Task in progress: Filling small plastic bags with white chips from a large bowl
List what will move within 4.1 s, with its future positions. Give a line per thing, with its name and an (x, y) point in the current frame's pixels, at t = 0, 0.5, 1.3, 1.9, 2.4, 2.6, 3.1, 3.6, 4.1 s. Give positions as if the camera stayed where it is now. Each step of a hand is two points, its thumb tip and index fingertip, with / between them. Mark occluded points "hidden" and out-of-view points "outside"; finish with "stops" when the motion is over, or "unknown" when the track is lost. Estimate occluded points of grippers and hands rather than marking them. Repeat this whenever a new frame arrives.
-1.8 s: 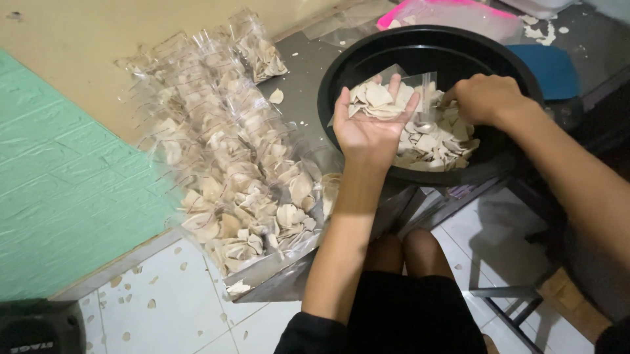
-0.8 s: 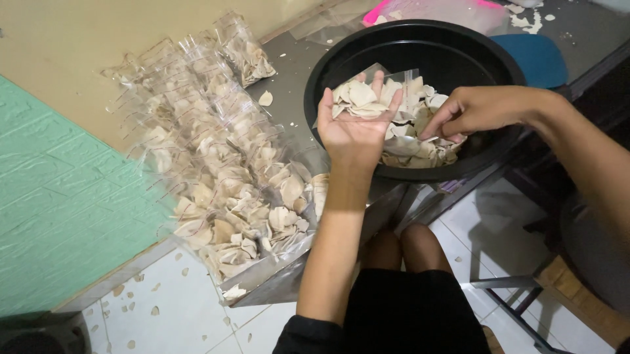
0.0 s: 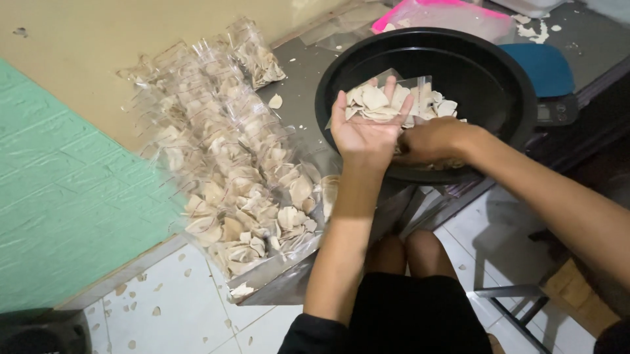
metal spoon: (420, 136) (409, 140) (425, 73) (449, 122) (435, 139) stops
small clear plastic bag for chips: (378, 100) (377, 101) (373, 102) (379, 99) (391, 101) (411, 117) (401, 162) (398, 172) (393, 171)
left hand: (343, 93)/(366, 83) (340, 95)/(364, 83) (338, 99)/(370, 85) (340, 97)/(366, 90) (354, 104)/(377, 92) (357, 137)/(385, 118) (397, 205)/(394, 159) (388, 213)/(385, 168) (354, 196)/(362, 161)
right hand: (397, 161)/(414, 153) (413, 132)/(443, 126) (443, 65)/(476, 60) (470, 125)/(459, 112) (437, 86)/(428, 98) (467, 80)/(470, 104) (442, 198)/(433, 166) (435, 205)/(431, 191) (435, 191)/(436, 179)

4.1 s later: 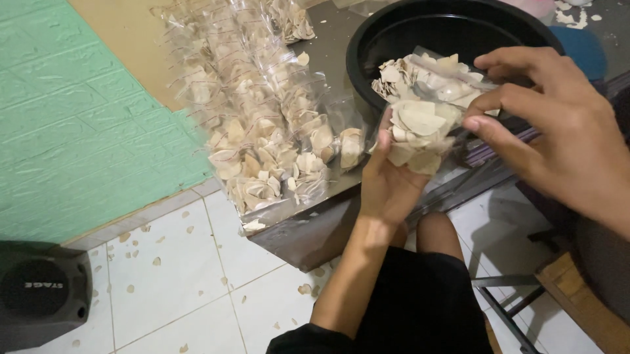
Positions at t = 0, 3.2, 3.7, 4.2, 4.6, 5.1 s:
small clear plastic bag for chips: (421, 124) (292, 41) stops
small clear plastic bag for chips: hidden (512, 12) (503, 3) (559, 2) (470, 191) (411, 198)
right hand: (472, 122)/(475, 110) outside outside outside (518, 181)/(515, 181) (445, 218)/(440, 214)

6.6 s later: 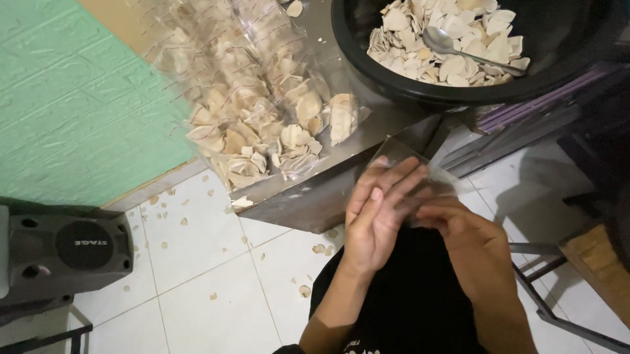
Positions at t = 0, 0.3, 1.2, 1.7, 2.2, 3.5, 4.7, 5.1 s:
metal spoon: (468, 55) (468, 55) (468, 55) (468, 55) (468, 55) (461, 36) hidden hidden
small clear plastic bag for chips: (413, 177) (413, 178) (428, 202) (423, 204) (411, 201) (402, 0) stops
left hand: (379, 194)/(387, 164) (398, 202)/(404, 168) (434, 229)/(456, 186) (431, 226)/(451, 181) (407, 221)/(402, 148) outside outside outside
right hand: (451, 221)/(423, 213) (482, 214)/(419, 195) (507, 215)/(450, 175) (499, 218)/(439, 176) (464, 226)/(418, 190) (468, 50)/(494, 31) (455, 61)/(492, 50) (478, 41)/(521, 47)

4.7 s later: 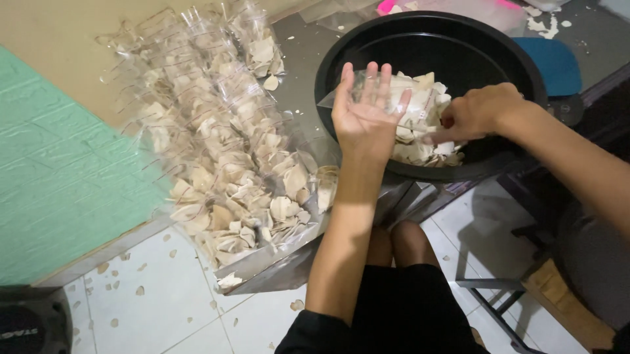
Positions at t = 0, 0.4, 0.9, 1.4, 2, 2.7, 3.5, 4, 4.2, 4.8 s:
metal spoon: hidden hidden hidden hidden (412, 81) (451, 105) hidden hidden hidden hidden
left hand: (352, 76)/(348, 65) (351, 76)/(345, 68) (351, 78)/(349, 70) (352, 76)/(366, 73) (348, 74)/(368, 69) (349, 78)/(354, 73) (350, 74)/(359, 66) (349, 76)/(353, 67) (348, 74)/(360, 70) (349, 75)/(347, 74)
right hand: (422, 140)/(448, 128) (440, 126)/(473, 130) (490, 97)/(540, 111) (419, 105)/(459, 107) (441, 79)/(417, 70) (491, 94)/(477, 93) (400, 143)/(417, 106) (411, 131)/(451, 119) (424, 122)/(460, 131) (461, 86)/(530, 91)

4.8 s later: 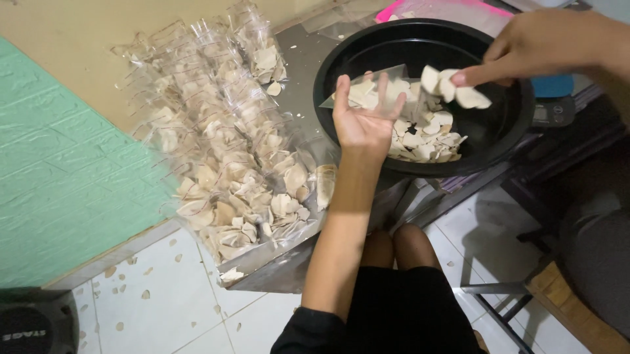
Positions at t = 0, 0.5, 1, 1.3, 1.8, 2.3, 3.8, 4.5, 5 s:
metal spoon: hidden hidden (414, 61) (441, 57) hidden hidden (439, 135) (403, 115) (403, 115)
small clear plastic bag for chips: (374, 94) (380, 88) (376, 87) (371, 88) (373, 86) (373, 87) (375, 84) (421, 165) (436, 210)
left hand: (346, 79)/(345, 78) (344, 77)/(381, 67) (340, 78)/(366, 64) (336, 81)/(360, 71) (336, 77)/(362, 68) (336, 79)/(363, 69) (337, 85)/(364, 60) (385, 178)/(397, 150) (427, 229)/(436, 196)
right hand: (452, 86)/(517, 91) (425, 60)/(440, 60) (450, 58)/(427, 50) (476, 44)/(465, 45) (438, 116)/(437, 109) (426, 119)/(418, 124) (444, 100)/(449, 104) (491, 116)/(480, 131) (463, 223)/(468, 209)

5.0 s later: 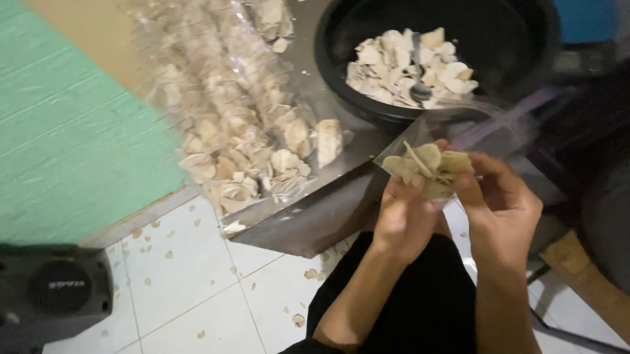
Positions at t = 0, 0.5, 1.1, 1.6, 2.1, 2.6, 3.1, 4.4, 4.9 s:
small clear plastic bag for chips: (433, 159) (463, 190) (461, 193) (323, 44) outside (266, 1) outside (275, 9) (265, 16)
left hand: (421, 178)/(436, 146) (453, 205)/(445, 176) (469, 212)/(460, 187) (311, 67)/(308, 47) (260, 5)/(266, 5) (257, 16)/(256, 10) (257, 11)/(265, 7) (256, 10)/(256, 11) (235, 12)/(240, 4)
right hand: (461, 171)/(468, 157) (511, 178)/(488, 175) (486, 183)/(479, 186) (446, 186)/(439, 174) (399, 216)/(395, 209) (397, 218)/(394, 209) (394, 219)/(390, 212) unknown

